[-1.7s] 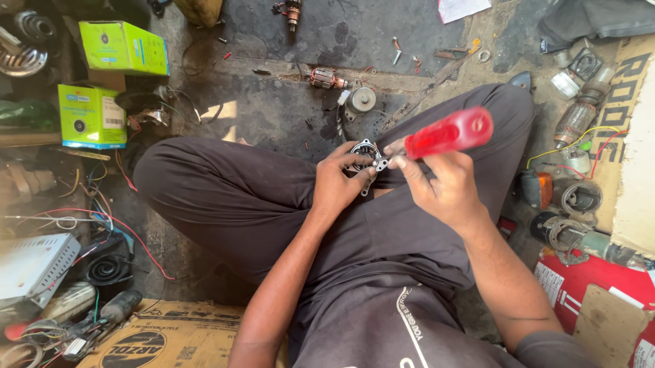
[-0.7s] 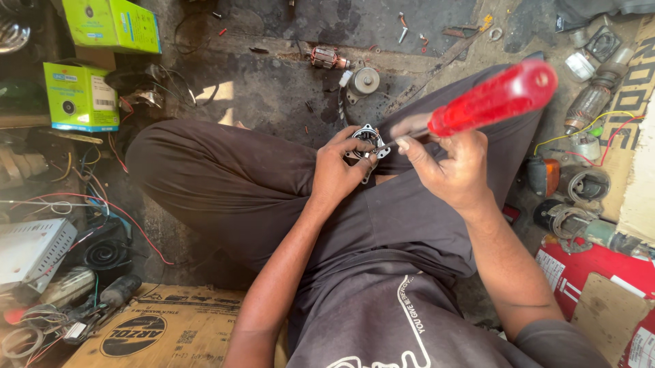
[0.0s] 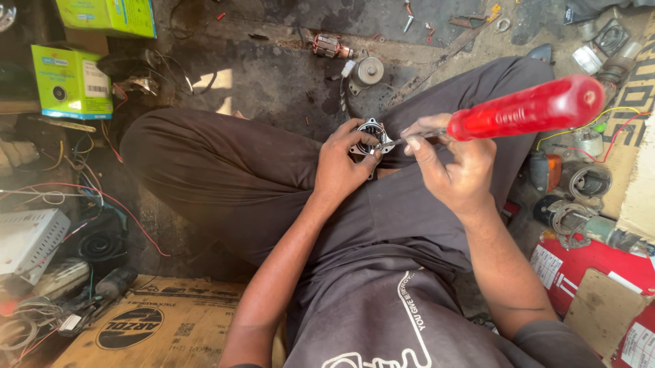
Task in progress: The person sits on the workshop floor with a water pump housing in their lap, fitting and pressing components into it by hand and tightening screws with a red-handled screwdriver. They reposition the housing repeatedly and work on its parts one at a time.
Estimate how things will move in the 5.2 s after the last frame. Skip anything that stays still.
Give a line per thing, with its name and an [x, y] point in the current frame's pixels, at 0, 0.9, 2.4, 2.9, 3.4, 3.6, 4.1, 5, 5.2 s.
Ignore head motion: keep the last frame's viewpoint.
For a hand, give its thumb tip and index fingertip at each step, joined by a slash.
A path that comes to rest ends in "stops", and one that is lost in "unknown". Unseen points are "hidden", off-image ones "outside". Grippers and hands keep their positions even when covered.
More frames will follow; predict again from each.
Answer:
red-handled screwdriver: [486, 121] [483, 100] [538, 154] [537, 161] [522, 164] [520, 161] [514, 169] [519, 153] [514, 146]
right hand: [414, 137]/[422, 124] [419, 129]/[418, 121] [465, 148]/[480, 140] [467, 154]/[488, 145] [452, 152]/[450, 151] [452, 151]/[453, 148] [443, 155]/[442, 150] [453, 147]/[450, 143] [447, 142]/[447, 141]

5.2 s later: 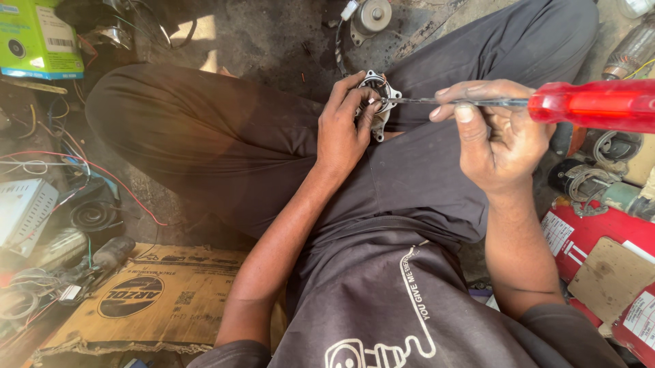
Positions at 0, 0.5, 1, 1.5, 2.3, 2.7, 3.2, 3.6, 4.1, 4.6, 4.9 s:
red-handled screwdriver: [548, 103] [539, 97] [544, 93] [555, 96] [553, 88] [560, 68] [566, 41] [556, 36] [549, 34] outside outside
left hand: [374, 105]/[372, 95] [375, 104]/[373, 95] [376, 104]/[372, 94] [376, 105]/[374, 96] [378, 104]/[373, 96] [381, 74]/[382, 63] [387, 67]/[393, 68] [378, 62]/[386, 62] [378, 64]/[389, 59] [379, 63]/[394, 66] [381, 67]/[395, 66]
right hand: [465, 99]/[465, 98] [462, 97]/[462, 90] [466, 94]/[468, 86] [477, 98]/[487, 86] [536, 88]/[558, 81] [605, 63]/[623, 52] [565, 38]/[576, 31] [546, 36]/[555, 31] [540, 32]/[549, 28] outside outside

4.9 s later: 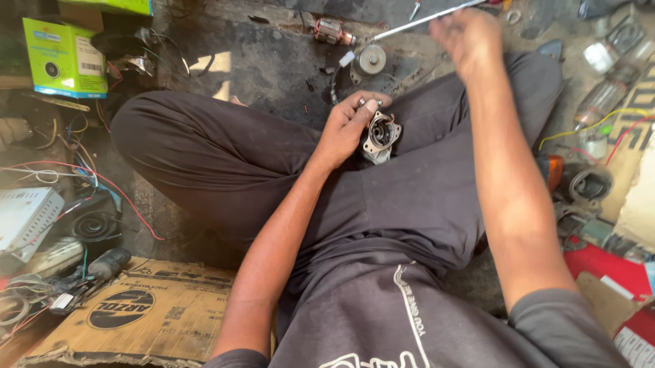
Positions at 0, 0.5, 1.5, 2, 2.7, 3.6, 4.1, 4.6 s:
red-handled screwdriver: [450, 11] outside outside hidden hidden hidden hidden hidden
left hand: [374, 104]/[387, 104] [374, 102]/[380, 108] [366, 118]/[373, 115] [381, 123]/[382, 119] [386, 132]/[388, 124] [390, 158]/[389, 114] [384, 169]/[382, 125] [389, 174]/[388, 132]
right hand: [450, 4]/outside [381, 103]/[381, 92] [399, 127]/[403, 124] [400, 130]/[405, 123] [400, 131]/[407, 117] [406, 142]/[409, 130] [396, 156]/[391, 144] [398, 151]/[399, 145]

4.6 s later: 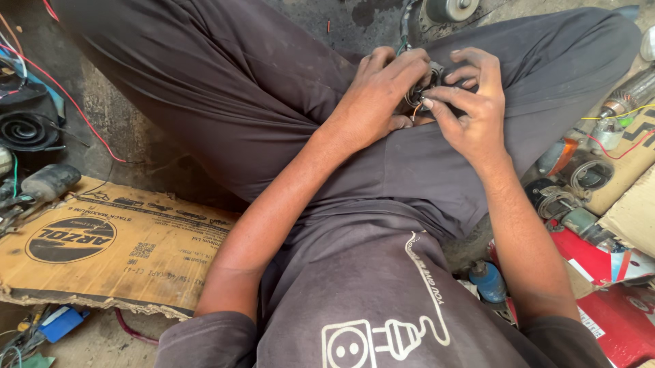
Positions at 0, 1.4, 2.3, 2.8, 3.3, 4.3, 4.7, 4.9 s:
round metal pump housing: [423, 87] [409, 71] [409, 71] [410, 69] [411, 72] [412, 72] [408, 73] [407, 76]
left hand: [410, 127]/[426, 77] [405, 68]/[406, 56] [409, 96]/[407, 67] [407, 75]/[403, 67] [401, 90]/[405, 69] [409, 88]/[407, 69] [406, 98]/[410, 71] [411, 98]/[412, 80]
right hand: [426, 102]/[430, 95] [418, 77]/[420, 70] [414, 82]/[419, 72] [415, 76]/[419, 70] [414, 82]/[419, 75] [416, 81]/[425, 74] [417, 81]/[436, 61] [412, 89]/[432, 65]

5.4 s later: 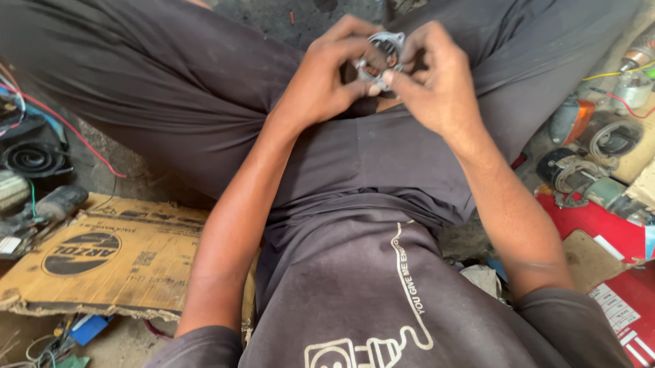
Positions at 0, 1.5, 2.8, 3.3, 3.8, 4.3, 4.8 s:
red-handled screwdriver: hidden hidden [543, 83] [542, 69] [544, 65] [583, 27] outside
round metal pump housing: [381, 59] [387, 58] [389, 51] [389, 51] [388, 50] [389, 49] [388, 43]
left hand: [377, 92]/[375, 66] [375, 74]/[373, 59] [387, 67]/[380, 57] [383, 64]/[378, 56] [382, 62]/[377, 53] [380, 64]/[376, 48] [378, 58]/[375, 40]

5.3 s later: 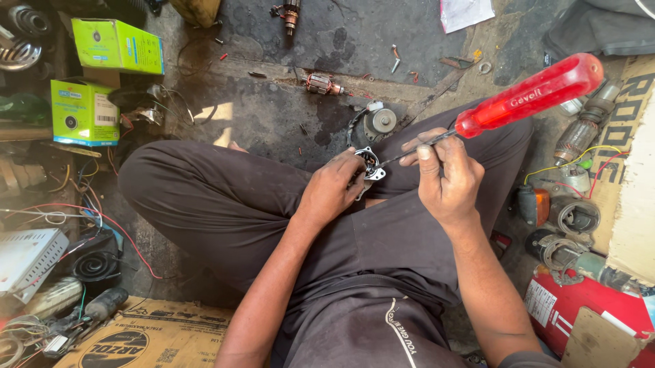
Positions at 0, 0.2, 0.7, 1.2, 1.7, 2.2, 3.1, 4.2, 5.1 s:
red-handled screwdriver: [486, 117] [486, 117] [485, 114] [482, 115] [505, 118] [496, 115] [493, 120] [506, 125] [487, 144]
right hand: [423, 143]/[425, 137] [423, 142]/[425, 136] [423, 140]/[424, 136] [422, 142]/[424, 136] [437, 141]/[438, 134] [431, 139]/[432, 132] [429, 142]/[430, 135] [440, 145]/[439, 138] [421, 156]/[424, 151]

